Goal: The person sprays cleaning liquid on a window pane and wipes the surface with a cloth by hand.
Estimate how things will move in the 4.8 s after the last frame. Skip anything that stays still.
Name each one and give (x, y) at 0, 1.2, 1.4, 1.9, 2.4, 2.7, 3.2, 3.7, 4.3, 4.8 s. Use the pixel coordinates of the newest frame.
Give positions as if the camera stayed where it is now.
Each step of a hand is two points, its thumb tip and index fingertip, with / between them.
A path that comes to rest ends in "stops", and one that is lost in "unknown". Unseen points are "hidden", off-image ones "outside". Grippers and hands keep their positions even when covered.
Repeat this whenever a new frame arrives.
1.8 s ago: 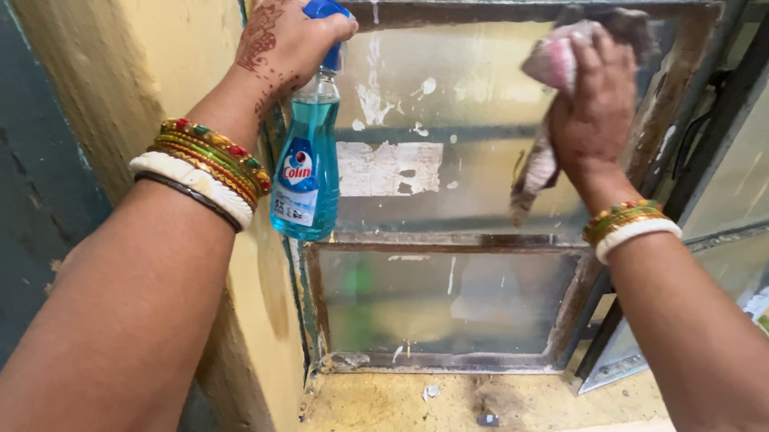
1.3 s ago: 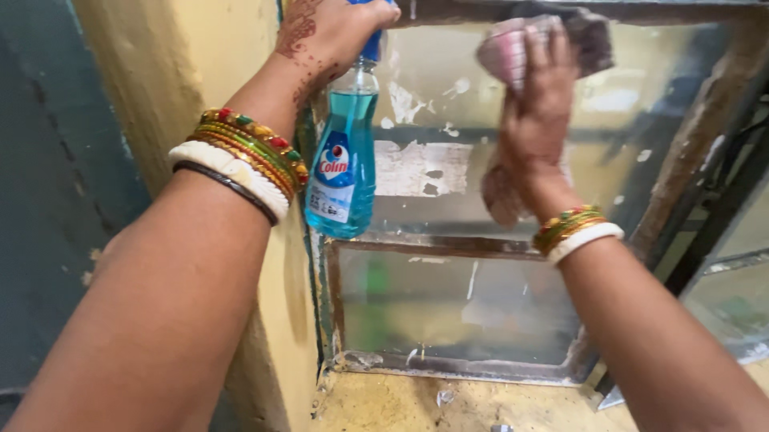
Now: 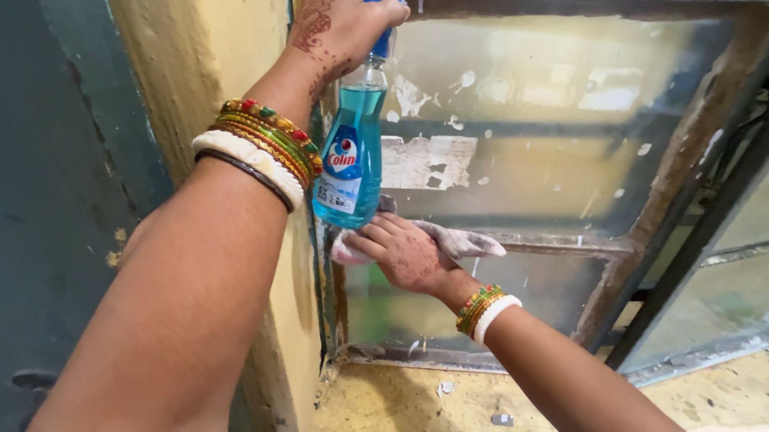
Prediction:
blue Colin spray bottle: (353, 134) (346, 140) (347, 139) (353, 143) (376, 158) (368, 161) (368, 161) (366, 159) (373, 164) (390, 158)
pink and brown cloth: (415, 234) (656, 121) (626, 67) (460, 58) (423, 146) (436, 224) (432, 138) (612, 72) (622, 66) (528, 66)
left hand: (403, 14)/(381, 8) (399, 18)/outside (398, 18)/(379, 3) (406, 25)/(385, 16) (415, 42)/(396, 11) (421, 47)/outside (421, 54)/outside (419, 54)/outside (427, 61)/outside (440, 51)/outside
right hand: (374, 255)/(349, 235) (669, 117)/(682, 83) (614, 72)/(638, 27) (440, 83)/(425, 37) (373, 178)/(363, 141) (381, 240)/(362, 224) (446, 157)/(417, 128) (619, 80)/(624, 40) (607, 84)/(610, 36) (512, 93)/(507, 43)

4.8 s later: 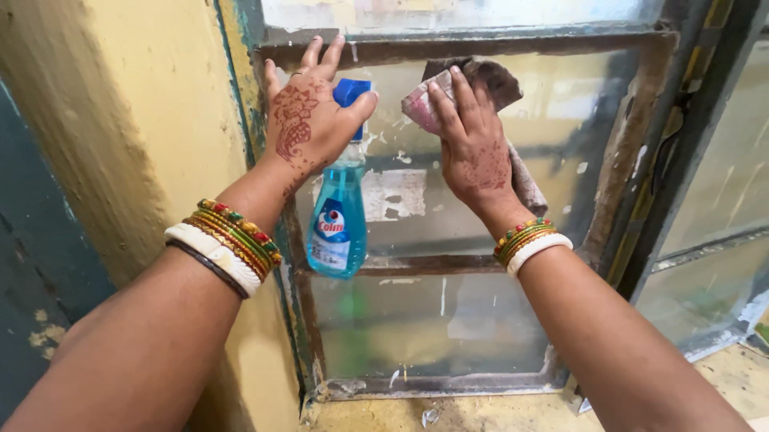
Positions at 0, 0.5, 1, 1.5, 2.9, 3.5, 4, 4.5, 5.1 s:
blue Colin spray bottle: (340, 197) (368, 204) (357, 227) (332, 228) (314, 199) (321, 206) (312, 156) (314, 154) (313, 150)
pink and brown cloth: (457, 102) (464, 101) (462, 102) (456, 103) (379, 128) (499, 95) (544, 105) (524, 86) (374, 126)
left hand: (373, 97)/(338, 35) (334, 90)/(350, 107) (375, 105)/(379, 140) (352, 102)/(352, 145) (315, 50)/(321, 101) (333, 82)/(337, 126) (343, 27)/(343, 28) outside/(342, 28) outside/(349, 28)
right hand: (448, 127)/(434, 84) (454, 129)/(438, 87) (454, 130)/(437, 90) (450, 129)/(432, 89) (351, 159)/(330, 127) (504, 112)/(497, 64) (550, 117)/(558, 69) (513, 105)/(534, 50) (348, 171)/(331, 125)

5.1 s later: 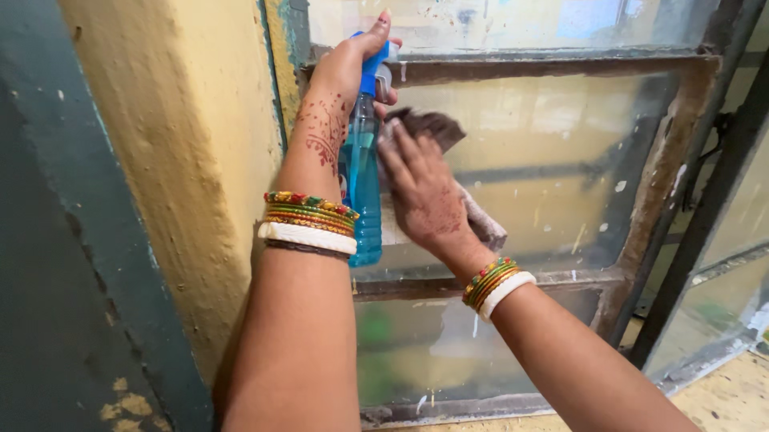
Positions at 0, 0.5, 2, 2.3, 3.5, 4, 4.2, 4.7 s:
blue Colin spray bottle: (362, 166) (368, 168) (358, 171) (356, 172) (382, 90) (380, 98) (404, 97) (356, 16)
pink and brown cloth: (427, 142) (419, 173) (591, 235) (603, 122) outside outside outside outside
left hand: (381, 16)/(401, 46) (379, 23)/(397, 49) (386, 9)/(402, 39) (383, 5)/(401, 37) outside outside outside outside
right hand: (396, 187)/(384, 140) (416, 212)/(392, 184) (601, 243)/(640, 203) (598, 144)/(648, 89) outside outside outside outside

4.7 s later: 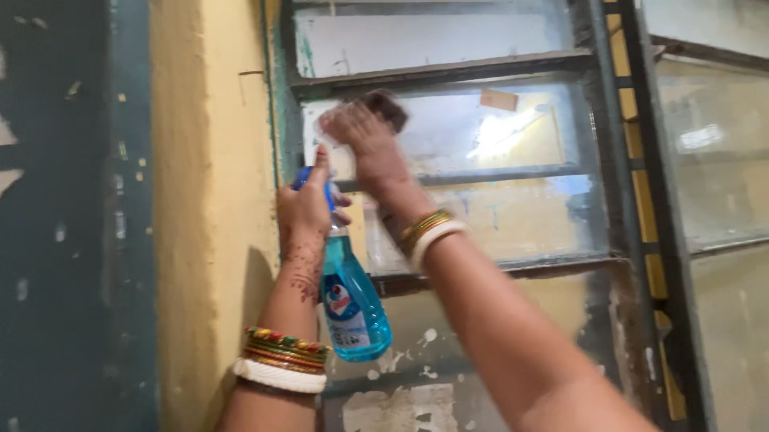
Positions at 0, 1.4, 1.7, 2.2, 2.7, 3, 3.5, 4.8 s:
blue Colin spray bottle: (346, 276) (344, 263) (342, 269) (342, 282) (347, 290) (355, 296) (353, 300) (352, 320)
pink and brown cloth: (370, 124) (497, 121) (519, 139) (357, 177) (386, 175) (482, 153) (520, 193) (450, 223)
left hand: (324, 145)/(337, 178) (338, 131)/(348, 163) (338, 138)/(346, 170) (332, 156)/(342, 187) (341, 162)/(350, 195) (345, 173)/(357, 201) (345, 182)/(357, 203) (344, 211)/(355, 228)
right hand: (346, 143)/(332, 119) (520, 120)/(512, 87) (523, 144)/(515, 104) (337, 207)/(331, 187) (384, 203)/(362, 178) (495, 173)/(469, 132) (536, 211)/(519, 167) (447, 205)/(422, 187)

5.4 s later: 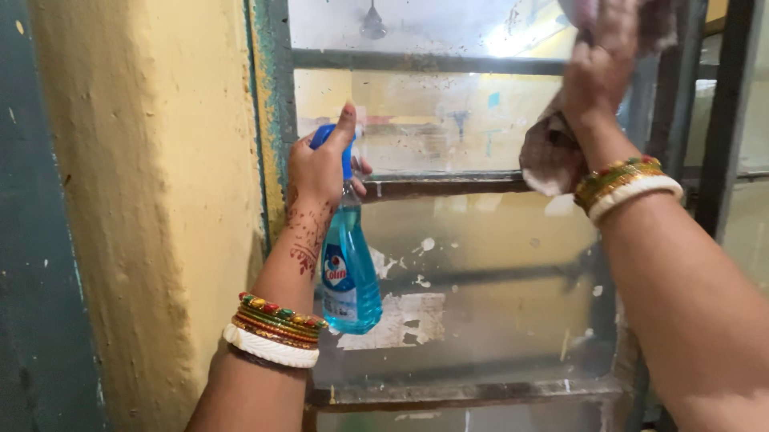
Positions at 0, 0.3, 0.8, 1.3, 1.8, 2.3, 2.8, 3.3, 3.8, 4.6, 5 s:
blue Colin spray bottle: (346, 244) (352, 212) (319, 216) (328, 213) (334, 211) (330, 209) (324, 222) (337, 230) (361, 251) (356, 255) (339, 228)
pink and brown cloth: (583, 66) (465, 117) (353, 40) (356, 102) (563, 40) (542, 18) outside (318, 45) (397, 143) (600, 97) (535, 112)
left hand: (349, 104)/(359, 137) (347, 52)/(354, 99) (303, 42)/(308, 105) (319, 8)/(310, 77) (337, 12)/(343, 80) (316, 14)/(327, 86) (299, 31)/(317, 104) (317, 52)/(332, 115) (346, 76)/(344, 135) (353, 89)/(358, 140) (336, 61)/(343, 116)
right hand: (589, 41)/outside outside (298, 56)/(261, 13) (341, 162)/(308, 120) (545, 59)/(545, 7) outside outside (286, 99)/(258, 35) (397, 202)/(355, 145) (599, 95)/(598, 49) unknown

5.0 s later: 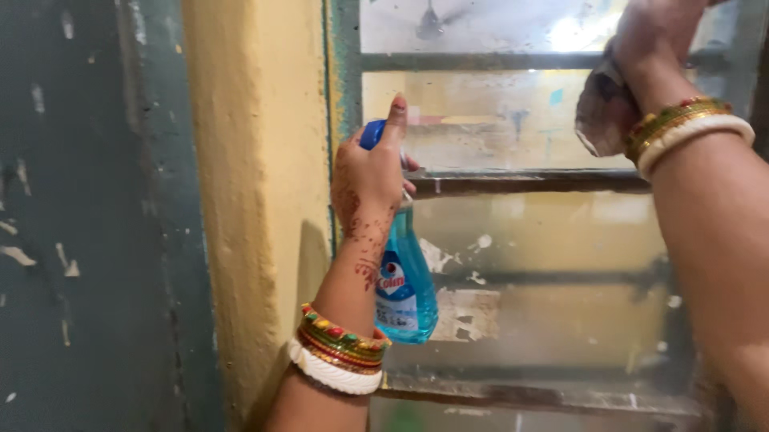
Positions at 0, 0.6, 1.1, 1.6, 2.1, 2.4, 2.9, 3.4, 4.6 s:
blue Colin spray bottle: (400, 246) (396, 199) (408, 201) (418, 256) (420, 336) (429, 352) (426, 330) (440, 329) (435, 331)
pink and brown cloth: (606, 129) (519, 147) (455, 161) (518, 149) (656, 252) (590, 253) (474, 260) outside (580, 331)
left hand: (403, 96)/(407, 141) (391, 52)/(396, 92) (406, 35)/(411, 88) (425, 100)/(431, 144) (429, 217)/(431, 243) (432, 247)/(430, 247) (443, 227)/(436, 242) (477, 229)/(444, 211) (470, 239)/(453, 224)

